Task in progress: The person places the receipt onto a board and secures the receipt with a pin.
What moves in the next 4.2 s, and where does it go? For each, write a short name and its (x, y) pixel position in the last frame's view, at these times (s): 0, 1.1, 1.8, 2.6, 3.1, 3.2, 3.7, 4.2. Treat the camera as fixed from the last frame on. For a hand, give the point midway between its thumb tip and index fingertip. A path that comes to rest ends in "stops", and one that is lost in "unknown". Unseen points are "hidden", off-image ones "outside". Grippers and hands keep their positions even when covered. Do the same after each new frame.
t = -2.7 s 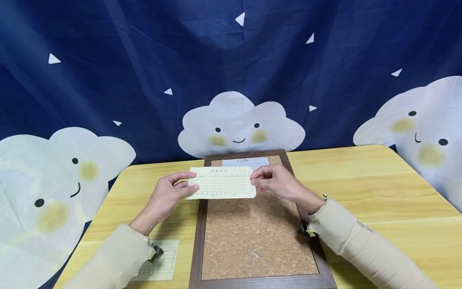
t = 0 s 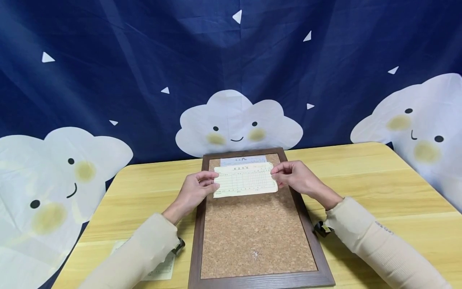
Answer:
left hand: (217, 181) (219, 182) (221, 185) (222, 187) stops

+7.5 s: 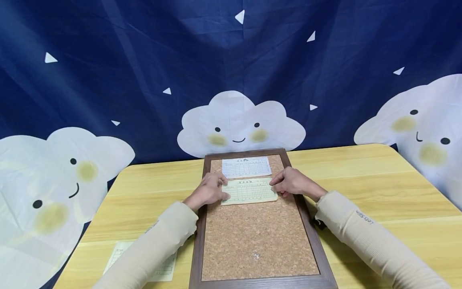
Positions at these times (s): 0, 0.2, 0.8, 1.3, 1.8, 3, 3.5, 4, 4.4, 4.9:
right hand: (271, 189) (271, 189) (272, 190) (275, 190) (277, 188) (296, 187) (301, 188) (309, 188) (316, 189) (320, 193)

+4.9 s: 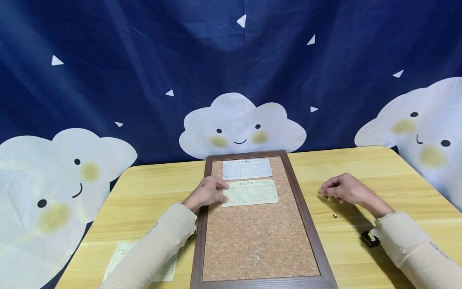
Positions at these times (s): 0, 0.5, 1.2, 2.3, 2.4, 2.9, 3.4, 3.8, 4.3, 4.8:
small metal thumbtack: (326, 197) (325, 197) (325, 198) hidden hidden hidden hidden hidden (305, 179) (299, 178)
right hand: (320, 194) (325, 199) (327, 200) (323, 195) (322, 194) (316, 190) (314, 187) (310, 187) (306, 181) (300, 180)

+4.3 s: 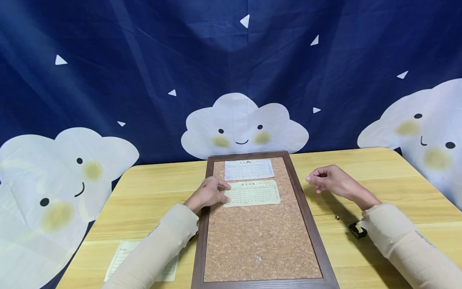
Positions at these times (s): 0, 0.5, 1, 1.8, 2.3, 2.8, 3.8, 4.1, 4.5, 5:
small metal thumbtack: (308, 180) (302, 179) (296, 179) (292, 178) (287, 176) (283, 175) (276, 174) (275, 173) (272, 171) (270, 170)
right hand: (308, 182) (302, 181) (297, 181) (293, 179) (289, 177) (284, 176) (277, 175) (276, 174) (273, 173) (271, 172)

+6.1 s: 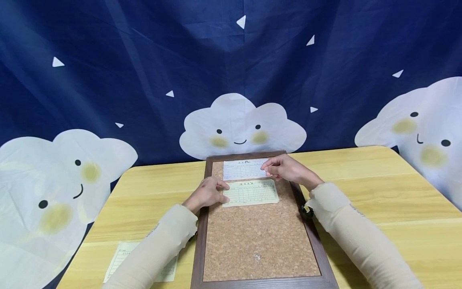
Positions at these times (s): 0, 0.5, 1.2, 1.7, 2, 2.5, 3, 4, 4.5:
small metal thumbtack: (263, 169) (260, 169) (256, 169) (255, 170) (253, 169) (252, 170) (250, 171) (249, 176) (248, 179)
right hand: (264, 170) (261, 170) (257, 170) (256, 171) (254, 170) (252, 171) (251, 172) (249, 177) (249, 180)

